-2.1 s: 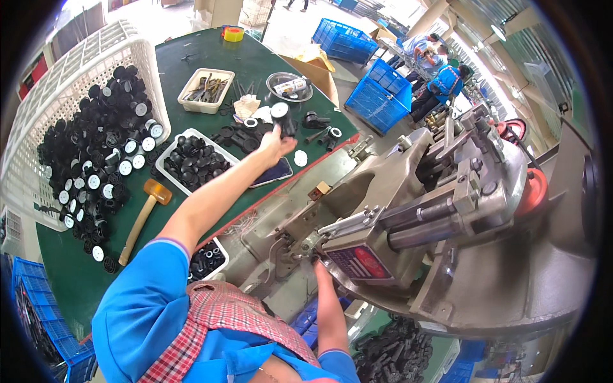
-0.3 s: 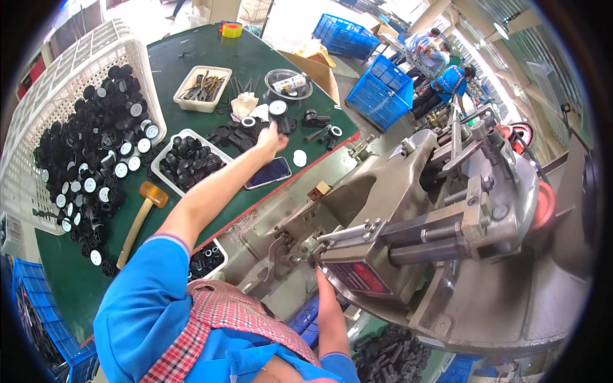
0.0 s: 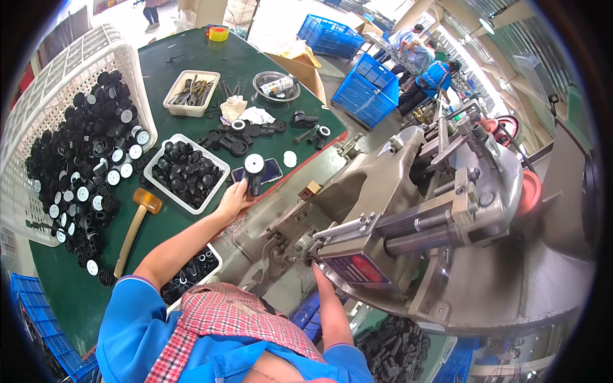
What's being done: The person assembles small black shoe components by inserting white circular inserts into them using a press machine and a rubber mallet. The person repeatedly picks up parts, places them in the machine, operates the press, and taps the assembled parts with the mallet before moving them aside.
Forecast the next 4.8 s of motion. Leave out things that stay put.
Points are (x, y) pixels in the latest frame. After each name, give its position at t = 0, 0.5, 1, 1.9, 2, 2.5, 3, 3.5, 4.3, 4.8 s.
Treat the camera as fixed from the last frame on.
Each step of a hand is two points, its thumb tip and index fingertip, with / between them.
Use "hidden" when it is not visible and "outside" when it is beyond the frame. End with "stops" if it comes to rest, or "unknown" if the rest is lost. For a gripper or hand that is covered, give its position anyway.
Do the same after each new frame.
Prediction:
black plastic hinge joint with white disc: (254, 170) (294, 208) (276, 164) (253, 214) (260, 233) (264, 254) (266, 262) (272, 266) (233, 285) (236, 285)
left hand: (245, 179)/(253, 186) (284, 214)/(293, 221) (272, 168)/(279, 173) (241, 220)/(245, 227) (244, 235)/(244, 241) (248, 258)/(248, 261) (248, 267)/(247, 267) (250, 276)/(251, 265) (218, 291)/(212, 277) (215, 282)/(217, 271)
right hand: (312, 259)/(320, 250) (309, 241)/(308, 232) (315, 255)/(324, 245) (313, 255)/(323, 247) (313, 253)/(323, 245) (302, 252)/(300, 253) (298, 254)/(297, 257) (256, 282)/(266, 265) (252, 285)/(252, 280) (254, 287)/(255, 282)

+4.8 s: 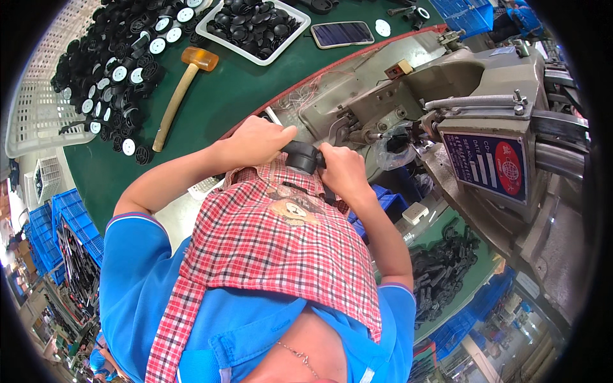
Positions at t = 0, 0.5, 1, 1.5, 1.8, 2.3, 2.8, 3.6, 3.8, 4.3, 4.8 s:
black plastic hinge joint with white disc: (303, 156) (309, 140) (298, 148) (302, 154) (297, 151) (298, 149) (310, 119) (246, 99) (246, 98) (250, 94) (251, 94)
small black round cap: hidden hidden hidden hidden hidden hidden hidden hidden (240, 26) (239, 88) (244, 89)
left hand: (277, 150)/(282, 137) (303, 145)/(303, 130) (280, 138)/(283, 127) (305, 149)/(295, 136) (283, 137)/(286, 126) (273, 134)/(282, 125) (286, 120)/(295, 124) (251, 34)/(242, 31) (245, 35)/(242, 30) (241, 102)/(245, 85) (249, 99)/(246, 89)
right hand: (325, 162)/(327, 156) (313, 153)/(316, 129) (314, 158)/(318, 148) (299, 155)/(311, 112) (314, 158)/(315, 112) (315, 162)/(317, 132) (289, 134)/(292, 127) (247, 110)/(254, 83) (249, 112)/(253, 84) (246, 108)/(251, 83) (246, 104)/(250, 82)

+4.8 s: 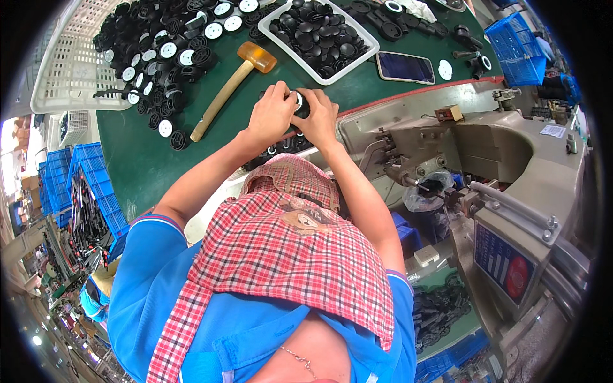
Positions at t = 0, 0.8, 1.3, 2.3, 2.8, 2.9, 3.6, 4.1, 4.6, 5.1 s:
black plastic hinge joint with white disc: (299, 103) (293, 103) (297, 101) (304, 148) hidden hidden hidden hidden hidden hidden
orange rubber mallet with wooden handle: (233, 82) (250, 101) (266, 99) (247, 77) (234, 78) (231, 85) stops
small black round cap: (292, 98) (295, 99) (296, 97) (312, 142) hidden hidden hidden hidden hidden hidden
black plastic two-pronged housing: hidden hidden hidden hidden hidden hidden (377, 269) (292, 185) (296, 167) (339, 176)
black round insert with white disc: (179, 140) (179, 140) (179, 140) (179, 140) (179, 140) (179, 140) (179, 140) (179, 140) (172, 138) (323, 172)
left hand: (295, 109)/(295, 97) (256, 119)/(248, 114) (267, 119)/(253, 117) (245, 89)/(237, 80) (260, 93)/(253, 77) (288, 118)/(288, 100) (344, 241)/(351, 234) (281, 187)/(291, 177) (188, 136)/(171, 132) (320, 187)/(344, 151)
right hand: (291, 112)/(300, 91) (289, 115)/(302, 90) (291, 112)/(305, 89) (302, 161)/(312, 144) (354, 209)/(366, 200) (391, 256)/(399, 258) (368, 273)/(398, 254) (304, 198)/(314, 158) (315, 176)/(319, 137) (331, 186)/(351, 143)

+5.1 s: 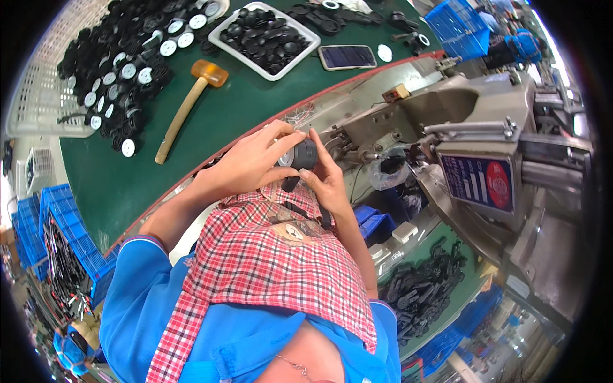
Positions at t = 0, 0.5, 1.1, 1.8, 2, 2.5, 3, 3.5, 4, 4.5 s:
black plastic two-pronged housing: (306, 156) (334, 182) (379, 164) (373, 160) (375, 160) (318, 129) (241, 114) stops
black round insert with white disc: (290, 155) (339, 169) (387, 156) (385, 157) (386, 157) (328, 121) (248, 106) stops
small black round cap: hidden hidden hidden hidden hidden hidden hidden (242, 56) (248, 107) (249, 107)
left hand: (289, 174)/(306, 135) (335, 160)/(337, 150) (389, 148)/(382, 143) (363, 154)/(348, 154) (365, 155)/(350, 153) (301, 127)/(306, 123) (249, 74)/(245, 66) (252, 60)/(247, 59) (248, 106)/(243, 105) (251, 105)/(235, 98)
right hand: (300, 173)/(311, 131) (347, 166)/(346, 149) (392, 163)/(386, 159) (375, 179)/(370, 174) (368, 179)/(363, 175) (378, 169)/(382, 167) (387, 165)/(388, 162) (393, 159)/(390, 157) (388, 157)/(385, 158) (372, 167)/(377, 164)

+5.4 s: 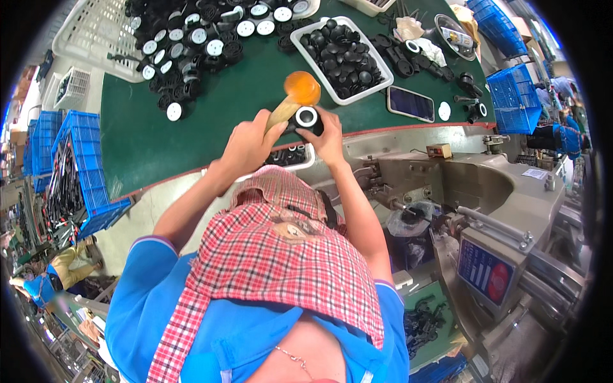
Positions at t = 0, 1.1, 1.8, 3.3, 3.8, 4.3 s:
orange rubber mallet with wooden handle: (285, 108) (261, 82) (255, 89) stops
black plastic two-pronged housing: hidden hidden (356, 287) (361, 191) (370, 205) (401, 213)
black round insert with white disc: (173, 111) (173, 111) (173, 111) (355, 182) (378, 199) (414, 210)
left hand: (282, 130)/(266, 128) (264, 94)/(260, 77) (349, 282)/(365, 275) (333, 193)/(359, 174) (369, 200)/(382, 179) (413, 204)/(411, 194)
right hand: (300, 135)/(313, 111) (333, 225)/(344, 217) (371, 287)/(363, 278) (351, 202)/(374, 170) (374, 207)/(386, 185) (414, 221)/(414, 213)

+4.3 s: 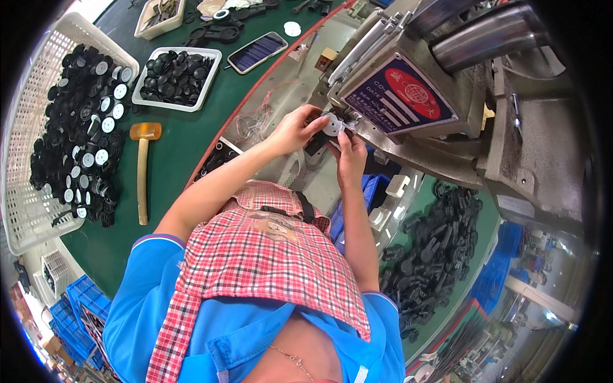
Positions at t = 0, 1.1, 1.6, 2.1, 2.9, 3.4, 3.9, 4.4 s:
black plastic two-pronged housing: (323, 137) (321, 132) (299, 130) (182, 158) (182, 158) (182, 158) (187, 154) (187, 152)
black round insert with white disc: (330, 124) (331, 123) (307, 120) (185, 148) (185, 148) (185, 148) (188, 147) (183, 149)
small black round cap: hidden hidden hidden hidden (175, 80) (185, 146) stops
left hand: (324, 120)/(319, 115) (311, 129)/(304, 134) (277, 129)/(277, 133) (173, 128)/(168, 125) (186, 81)/(179, 82) (183, 143)/(183, 147) (189, 149)/(184, 159) (186, 148)/(183, 160)
right hand: (340, 132)/(338, 126) (344, 135)/(337, 134) (336, 141)/(337, 141) (345, 131)/(351, 129) (348, 127)/(346, 126) (330, 128)/(331, 126) (248, 167)/(244, 147) (191, 164)/(183, 139)

